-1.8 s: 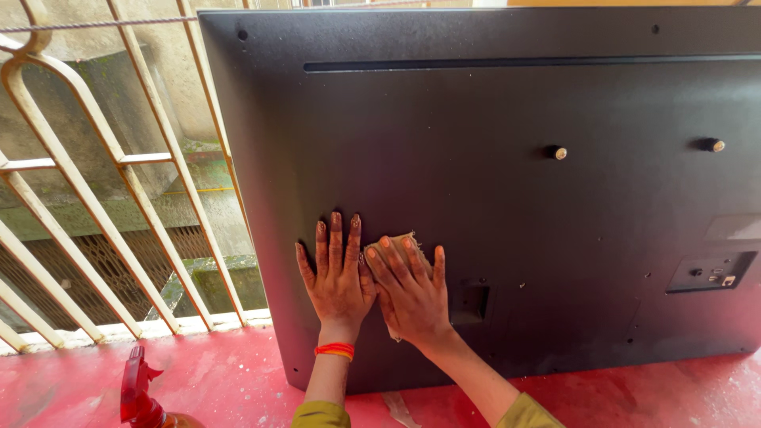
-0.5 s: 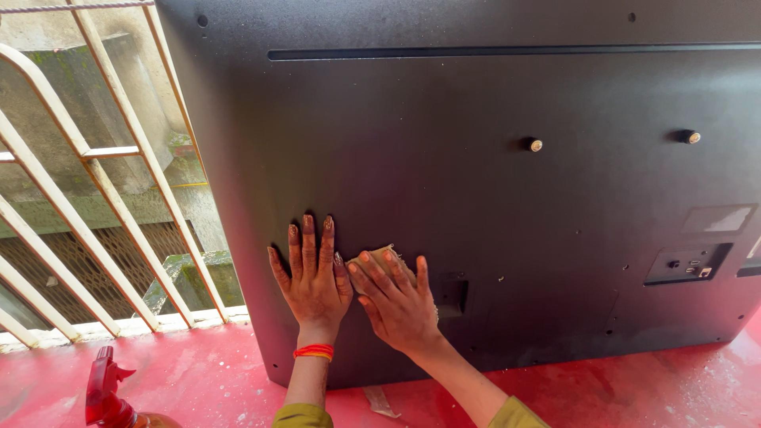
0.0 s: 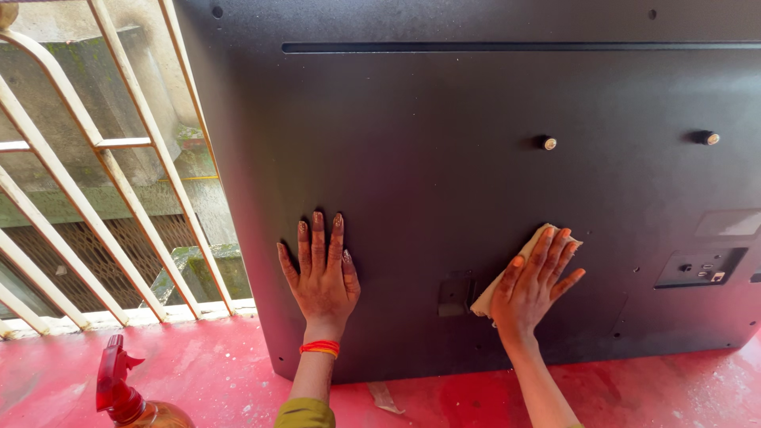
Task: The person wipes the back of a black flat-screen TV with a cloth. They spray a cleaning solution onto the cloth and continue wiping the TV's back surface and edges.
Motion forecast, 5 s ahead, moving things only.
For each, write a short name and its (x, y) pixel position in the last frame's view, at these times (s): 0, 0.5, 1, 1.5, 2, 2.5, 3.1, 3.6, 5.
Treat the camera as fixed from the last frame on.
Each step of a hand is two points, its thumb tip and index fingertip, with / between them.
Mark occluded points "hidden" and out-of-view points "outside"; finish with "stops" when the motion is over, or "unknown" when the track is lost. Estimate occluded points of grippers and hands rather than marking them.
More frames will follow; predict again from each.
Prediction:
grey frayed cleaning cloth: (523, 271) (393, 268) (504, 213) (331, 229) (201, 302) (191, 345) (240, 321) (249, 326) (240, 305)
orange spray bottle with red trigger: (131, 399) (131, 399) (131, 399) (131, 399) (131, 399) outside outside outside outside
left hand: (342, 250)/(337, 216) (342, 254)/(337, 218) (340, 253)/(335, 217) (263, 281)/(252, 241) (142, 348)/(108, 327) (162, 381)/(148, 348) (202, 387)/(199, 354) (197, 387)/(198, 352) (212, 395)/(221, 363)
right hand: (521, 260)/(553, 232) (372, 277)/(362, 246) (503, 192)/(537, 160) (310, 227)/(299, 190) (191, 285)/(170, 254) (194, 304)/(173, 299) (234, 309)/(227, 291) (269, 296)/(235, 295) (251, 281)/(225, 279)

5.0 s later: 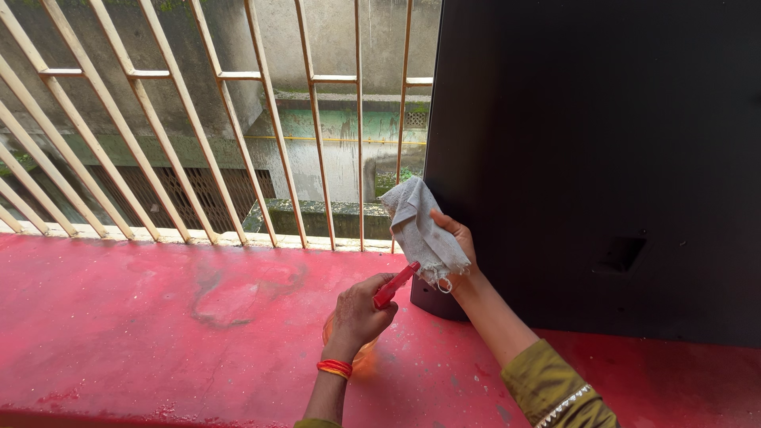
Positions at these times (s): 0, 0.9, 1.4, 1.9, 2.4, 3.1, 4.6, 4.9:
grey frayed cleaning cloth: (422, 231) (412, 242) (416, 265) (412, 250) (428, 248) (415, 247) (462, 262) (479, 141)
orange spray bottle with red trigger: (359, 333) (361, 331) (357, 331) (360, 332) (358, 332) (358, 337) (335, 318) (335, 318)
left hand: (390, 304)/(395, 279) (399, 304)/(401, 280) (380, 292)/(378, 270) (397, 309)/(400, 282) (389, 302)/(387, 282) (389, 313)/(397, 292) (392, 270)/(389, 232) (411, 232)/(406, 192)
right hand: (434, 210)/(409, 207) (426, 221)/(401, 221) (427, 242)/(400, 232) (426, 228)/(402, 232) (444, 224)/(415, 222) (432, 225)/(403, 223) (445, 286)/(419, 264) (451, 157)/(431, 123)

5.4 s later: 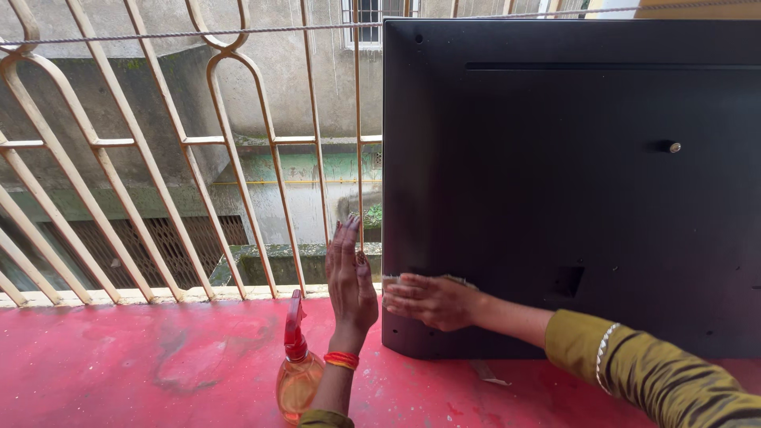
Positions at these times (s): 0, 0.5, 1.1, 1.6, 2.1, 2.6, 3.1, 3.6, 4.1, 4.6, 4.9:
grey frayed cleaning cloth: (428, 290) (438, 134) (421, 262) (438, 136) (452, 223) (466, 240) (426, 163) (424, 293) (455, 327) (522, 220) (561, 164)
left hand: (363, 260)/(354, 219) (378, 235)/(365, 195) (374, 234)/(358, 197) (394, 216)/(378, 173) (420, 221)/(401, 183) (381, 237)/(365, 197) (349, 248)/(341, 210) (363, 280)/(353, 245) (391, 301)/(376, 272) (447, 246)/(430, 215) (493, 147)/(485, 107)
right hand: (419, 318)/(386, 303) (412, 151)/(388, 121) (404, 289)/(391, 273) (415, 148)/(392, 112) (437, 245)/(415, 221) (445, 254)/(421, 235) (396, 174)/(378, 140) (403, 308)/(381, 285) (449, 344)/(417, 335) (501, 231)/(484, 208) (529, 171)/(513, 142)

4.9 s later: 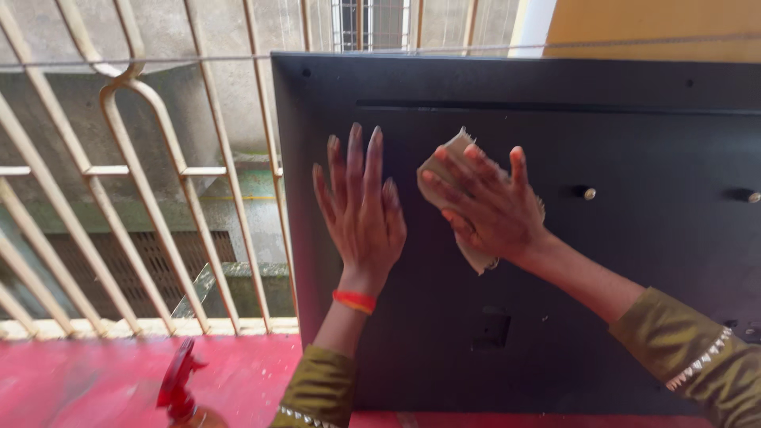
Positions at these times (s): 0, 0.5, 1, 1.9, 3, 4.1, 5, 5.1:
grey frayed cleaning cloth: (476, 200) (461, 277) (419, 145) (530, 114) (536, 111) (705, 125) (594, 111) (580, 109)
left hand: (388, 183)/(374, 140) (408, 156)/(406, 108) (398, 174)/(382, 118) (354, 159)/(316, 121) (362, 150)/(326, 106) (500, 101)/(495, 49) (507, 109)/(509, 57) (506, 110)/(508, 60)
right hand: (444, 206)/(424, 175) (435, 288)/(405, 270) (383, 144)/(378, 90) (503, 86)/(520, 37) (508, 94)/(498, 42) (701, 96)/(715, 49) (549, 102)/(546, 49) (533, 104)/(524, 52)

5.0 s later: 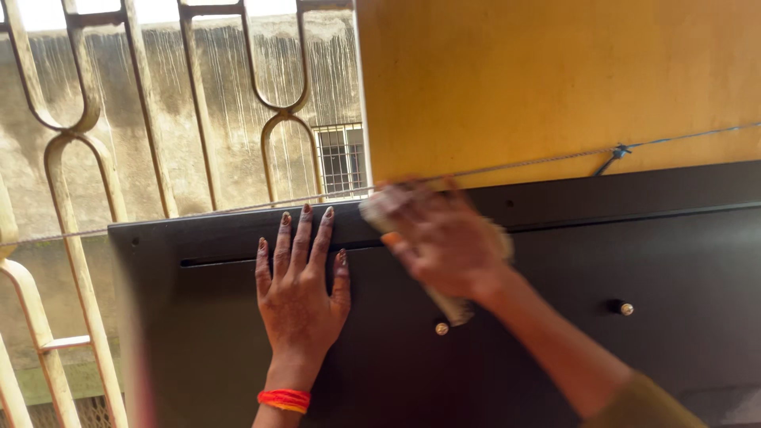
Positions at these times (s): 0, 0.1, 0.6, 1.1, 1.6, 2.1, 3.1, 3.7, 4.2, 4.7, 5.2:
grey frayed cleaning cloth: (435, 247) (422, 246) (487, 250) (630, 241) (631, 245) (527, 256) (499, 314) (474, 386) (398, 401) (400, 409) (409, 402)
left hand: (340, 256)/(328, 213) (341, 257)/(329, 215) (344, 254)/(333, 213) (339, 253)/(327, 215) (343, 260)/(332, 220) (341, 266)/(331, 224) (347, 288)/(341, 243) (404, 336)/(348, 255) (401, 362)/(350, 250) (398, 362)/(348, 254) (389, 343)/(346, 342)
right hand: (392, 243)/(376, 199) (376, 247)/(357, 204) (440, 239)/(428, 191) (600, 212)/(604, 169) (601, 215)/(619, 179) (480, 227)/(485, 187) (459, 333)/(436, 293) (430, 367)/(464, 324) (362, 391)/(421, 349) (469, 299)/(464, 253) (465, 303)/(462, 259)

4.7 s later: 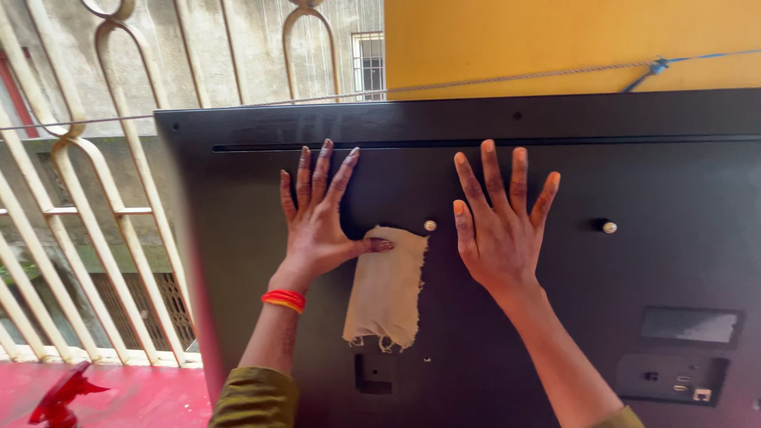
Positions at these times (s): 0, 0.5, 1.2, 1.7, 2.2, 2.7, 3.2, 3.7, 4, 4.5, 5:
grey frayed cleaning cloth: (386, 288) (394, 283) (403, 287) (326, 258) (317, 258) (280, 188) (357, 222) (364, 189) (280, 218) (378, 269) (366, 315)
left hand: (390, 253)/(353, 153) (383, 236)/(344, 228) (411, 270)/(406, 245) (353, 248)/(316, 215) (346, 253)/(309, 221) (301, 175)/(268, 136) (386, 220)/(376, 179) (392, 202)/(394, 146) (305, 207)/(277, 168) (406, 260)/(383, 222) (394, 305)/(369, 274)

